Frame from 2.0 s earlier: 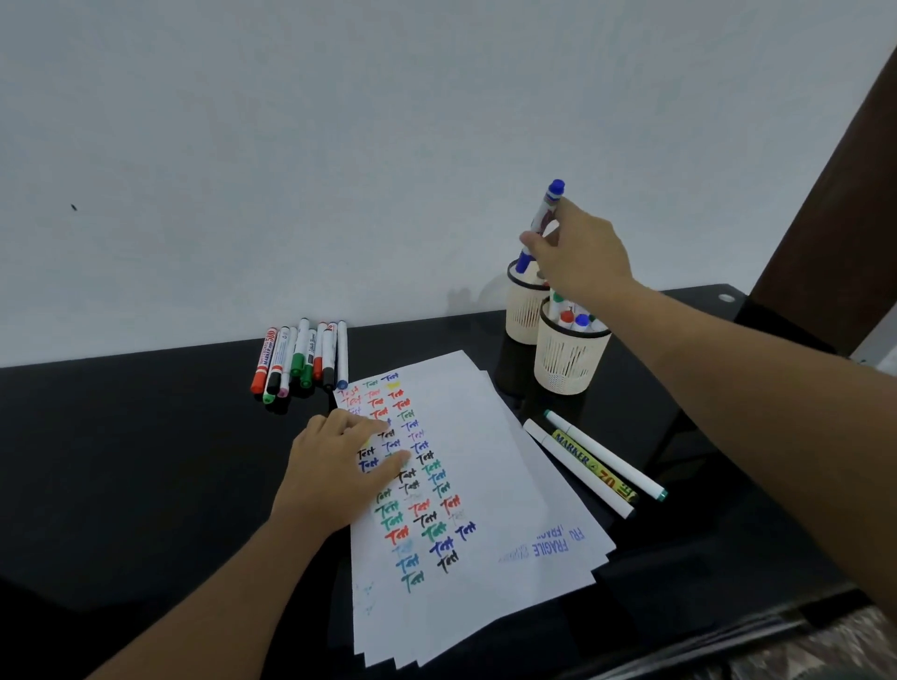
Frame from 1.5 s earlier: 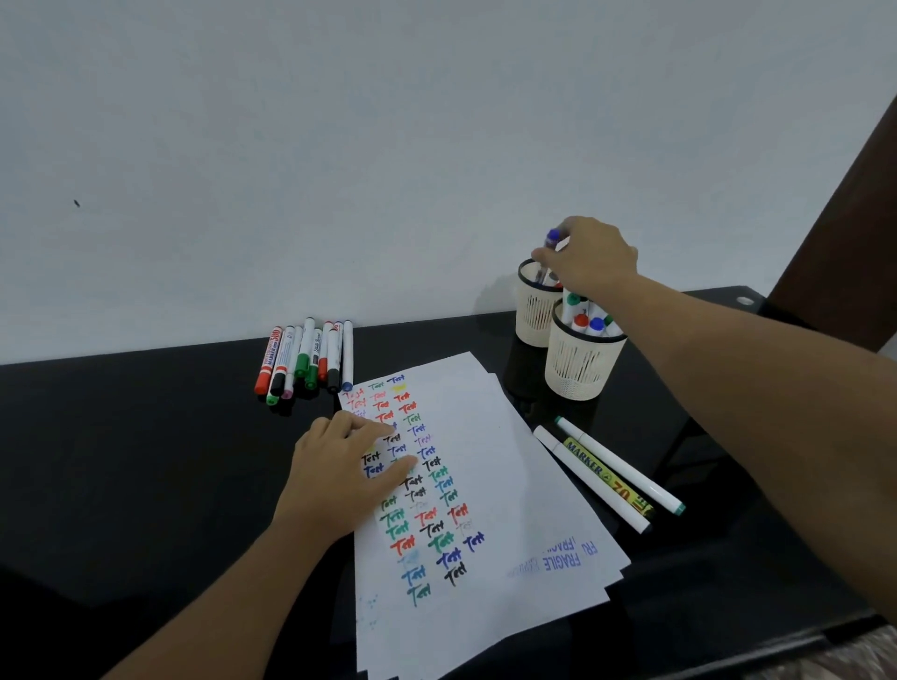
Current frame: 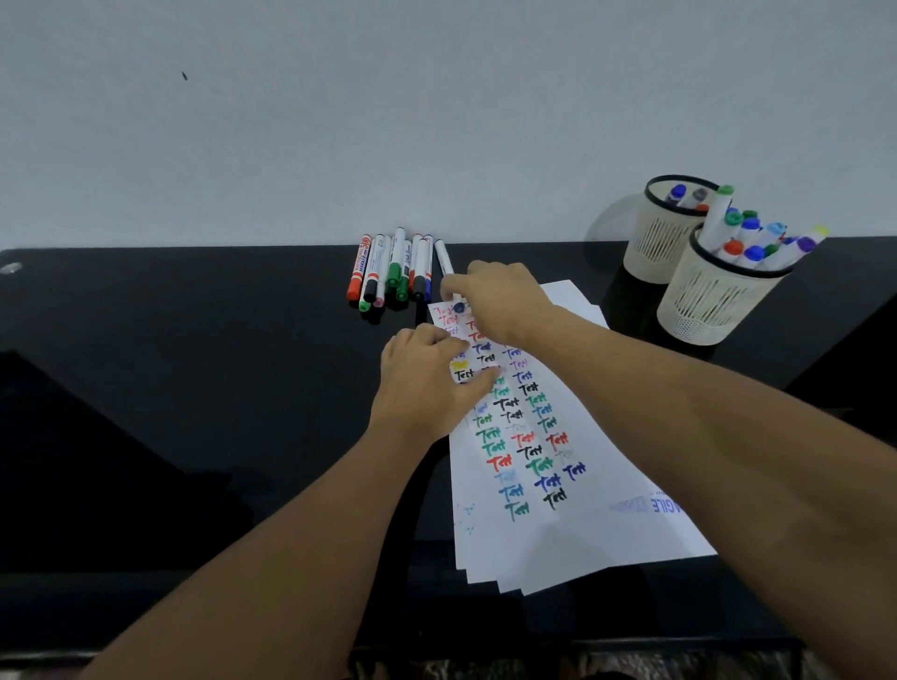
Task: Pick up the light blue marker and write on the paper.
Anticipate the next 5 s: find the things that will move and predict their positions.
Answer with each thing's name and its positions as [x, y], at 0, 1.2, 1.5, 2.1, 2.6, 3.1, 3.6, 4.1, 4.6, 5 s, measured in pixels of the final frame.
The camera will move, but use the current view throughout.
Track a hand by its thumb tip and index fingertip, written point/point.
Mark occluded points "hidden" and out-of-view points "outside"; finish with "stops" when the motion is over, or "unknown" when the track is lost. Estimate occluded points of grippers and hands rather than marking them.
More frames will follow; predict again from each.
light blue marker: [447, 269] [577, 355] [566, 355] [602, 376] [661, 383] [686, 474] [696, 481] [679, 489] stops
translucent marker cap: hidden [511, 353] [506, 359] [501, 362] [507, 372] stops
left hand: [494, 367]/[463, 340] [489, 361]/[473, 324] [488, 365]/[487, 345] [491, 376]/[479, 337] [543, 495]/[527, 409] [543, 499]/[525, 417] [536, 487]/[523, 417] stops
right hand: [481, 312]/[446, 290] [517, 351]/[511, 339] [508, 359]/[505, 342] [595, 344]/[561, 348] [633, 381]/[615, 392] [618, 471]/[616, 468] [627, 479]/[626, 484] [619, 487]/[618, 494] [625, 491]/[621, 497] [621, 486]/[620, 488]

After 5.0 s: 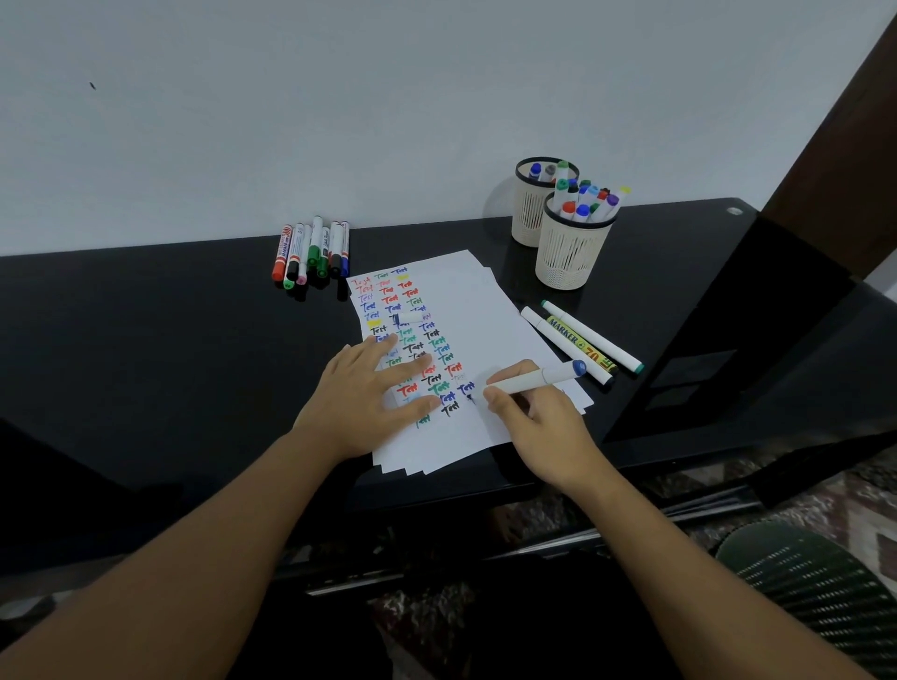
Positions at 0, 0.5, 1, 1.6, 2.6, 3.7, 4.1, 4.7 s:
light blue marker: [531, 380] [544, 375] [528, 381] [535, 380] [538, 377] [562, 369] [546, 379] [503, 356]
left hand: [431, 400]/[426, 356] [428, 394]/[426, 355] [422, 388]/[426, 357] [421, 387]/[426, 359] [422, 388]/[426, 357] [421, 387]/[426, 358] [421, 384]/[424, 348] [402, 327]/[395, 300]
right hand: [491, 386]/[490, 388] [501, 377]/[500, 383] [489, 388]/[487, 391] [495, 388]/[496, 394] [500, 383]/[500, 389] [518, 368]/[522, 364] [513, 368]/[499, 356] [496, 331]/[481, 305]

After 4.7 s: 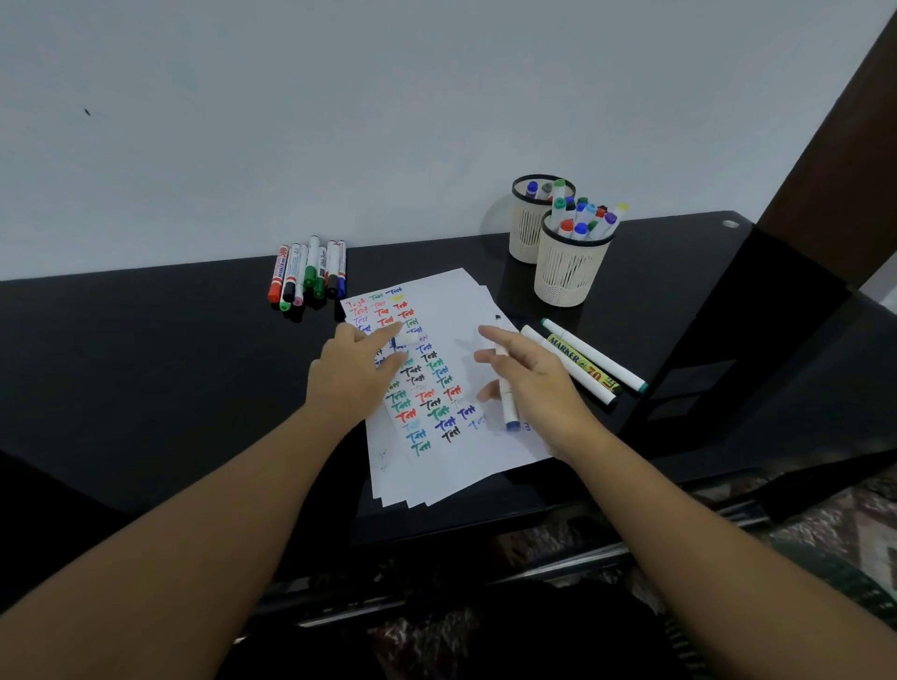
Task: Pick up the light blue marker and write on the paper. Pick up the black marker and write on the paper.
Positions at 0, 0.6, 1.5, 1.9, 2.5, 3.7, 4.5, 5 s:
light blue marker: [505, 379] [480, 371] [462, 342] [448, 352] [467, 334] [489, 256] [542, 136] [534, 168]
translucent marker cap: [404, 341] [397, 348] [417, 349] [422, 352] hidden hidden hidden hidden
left hand: [401, 350]/[393, 321] [394, 351]/[393, 339] [404, 357]/[406, 341] [413, 361]/[409, 334] [411, 360]/[389, 335] [393, 350]/[377, 320] stops
right hand: [496, 353]/[481, 327] [485, 352]/[460, 340] [437, 344]/[436, 327] [441, 358]/[422, 329] [456, 341]/[434, 314] [466, 271]/[466, 279] [533, 138]/[542, 141] [522, 157]/[540, 152]

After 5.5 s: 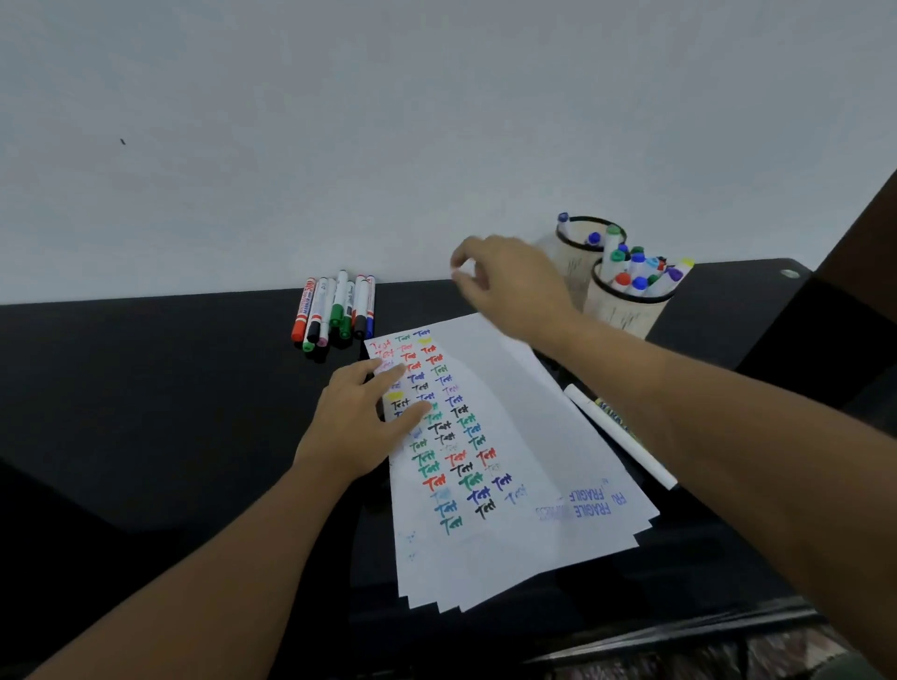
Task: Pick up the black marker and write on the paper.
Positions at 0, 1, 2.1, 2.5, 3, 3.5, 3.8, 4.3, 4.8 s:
black marker: [360, 306] [369, 294] [460, 364] [482, 413] [501, 379] [490, 369] [504, 330] [490, 332] [482, 330]
paper sheet with colorful writing: [486, 446] [486, 446] [486, 446] [479, 474] [477, 478] [484, 479] [485, 479] [495, 477] [495, 477]
black marker cap: [359, 324] [367, 294] [403, 373] [389, 372] [392, 375] stops
left hand: [421, 404]/[398, 363] [415, 400]/[394, 368] [394, 387]/[390, 376] [383, 385]/[375, 376] [410, 395]/[404, 353] [420, 407]/[414, 377] [437, 416]/[417, 354] [434, 418]/[419, 375] [437, 417]/[419, 377]
right hand: [457, 269]/[457, 266] [394, 308]/[371, 289] [445, 376]/[445, 337] [449, 427]/[456, 368] [495, 358]/[470, 344] [469, 367]/[475, 359] [477, 329]/[470, 331] [469, 331]/[473, 336] [460, 331]/[464, 350]

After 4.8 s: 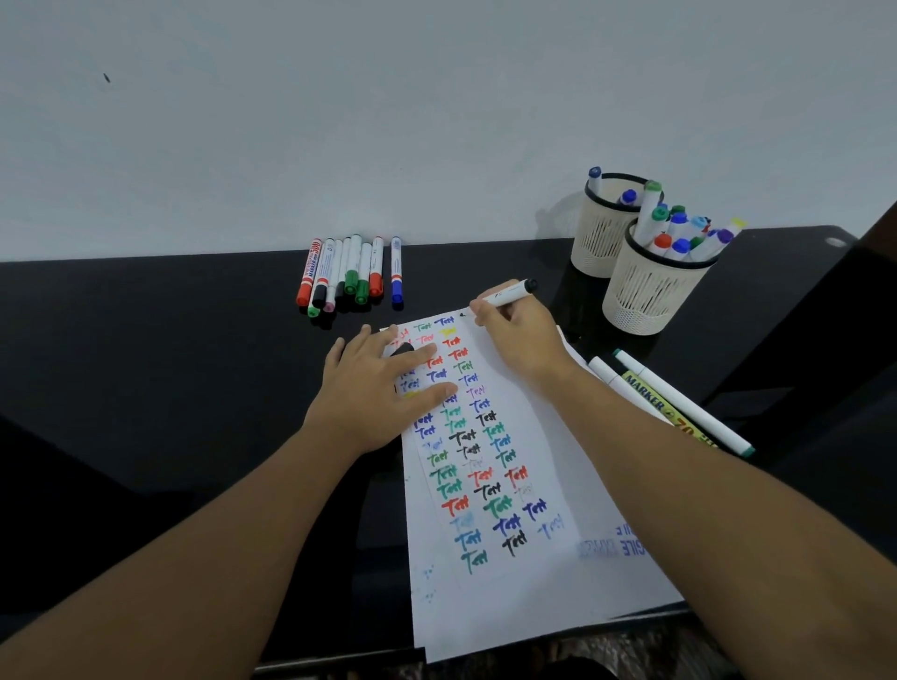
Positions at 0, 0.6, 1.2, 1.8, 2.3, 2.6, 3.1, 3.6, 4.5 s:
black marker: [502, 297] [501, 297] [505, 295] [507, 296] [507, 296] [517, 292] [484, 295] [480, 348] [463, 346]
black marker cap: [402, 349] [402, 349] [402, 349] [402, 349] [402, 349] [401, 355] [405, 349] [402, 342] [436, 330]
left hand: [452, 389]/[432, 346] [449, 388]/[431, 345] [449, 388]/[431, 346] [448, 388]/[430, 345] [450, 388]/[432, 344] [428, 364]/[411, 315] [400, 356]/[399, 342] [396, 349]/[397, 332] [417, 360]/[384, 289]
right hand: [477, 297]/[481, 318] [476, 298]/[483, 318] [482, 297]/[486, 315] [484, 298]/[490, 316] [486, 297]/[489, 316] [502, 288]/[496, 281] [477, 307]/[466, 274] [473, 354]/[461, 337] [454, 344]/[423, 302]

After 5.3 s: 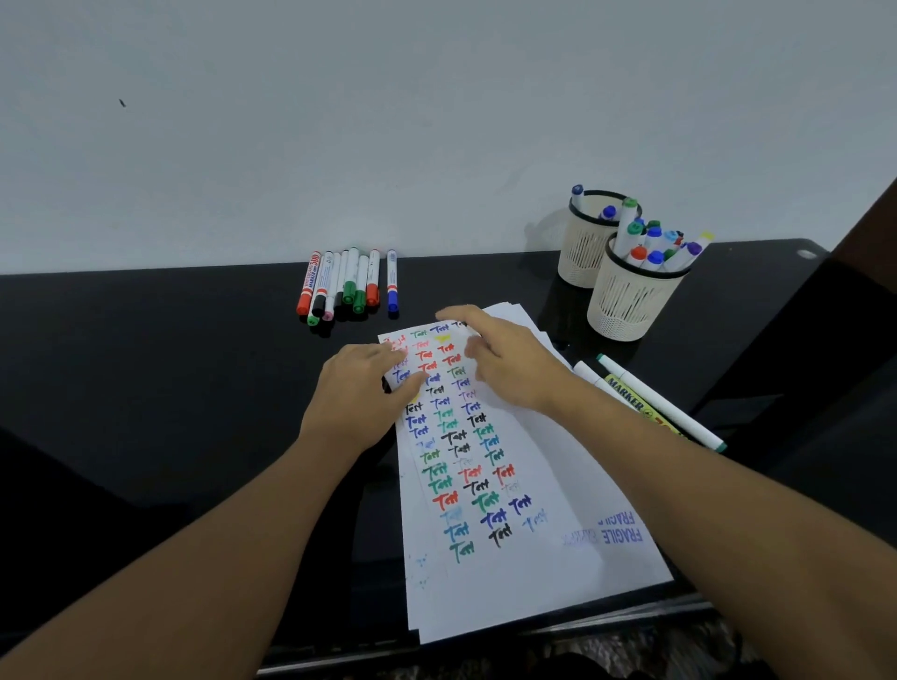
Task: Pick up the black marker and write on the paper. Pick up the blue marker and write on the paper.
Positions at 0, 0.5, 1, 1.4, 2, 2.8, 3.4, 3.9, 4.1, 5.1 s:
black marker: [507, 258] [544, 193] [638, 158] [592, 198] [587, 207] stops
blue marker: [392, 283] [392, 283] [392, 283] [392, 283] [392, 283] [407, 288] [458, 334] [466, 359] [467, 360] [500, 352]
black marker cap: [493, 273] [535, 231] [611, 189] hidden hidden hidden hidden hidden hidden hidden
blue marker cap: [392, 303] [392, 303] [392, 303] [392, 303] [392, 303] [399, 299] [438, 328] [439, 353] [444, 357] [411, 360]
left hand: [421, 374]/[398, 349] [428, 378]/[400, 348] [431, 381]/[401, 349] [431, 381]/[400, 347] [427, 375]/[397, 342] [428, 374]/[396, 343] [424, 371]/[391, 328] [416, 371]/[414, 336] [417, 372]/[413, 335] [405, 367]/[395, 337]
right hand: [473, 336]/[441, 315] [530, 188]/[536, 212] [626, 158]/[638, 162] [596, 175]/[622, 167] [468, 258]/[465, 251] [413, 301]/[408, 286] [443, 335]/[439, 317] [437, 354]/[441, 340] [438, 358]/[444, 340] [494, 317]/[468, 319]

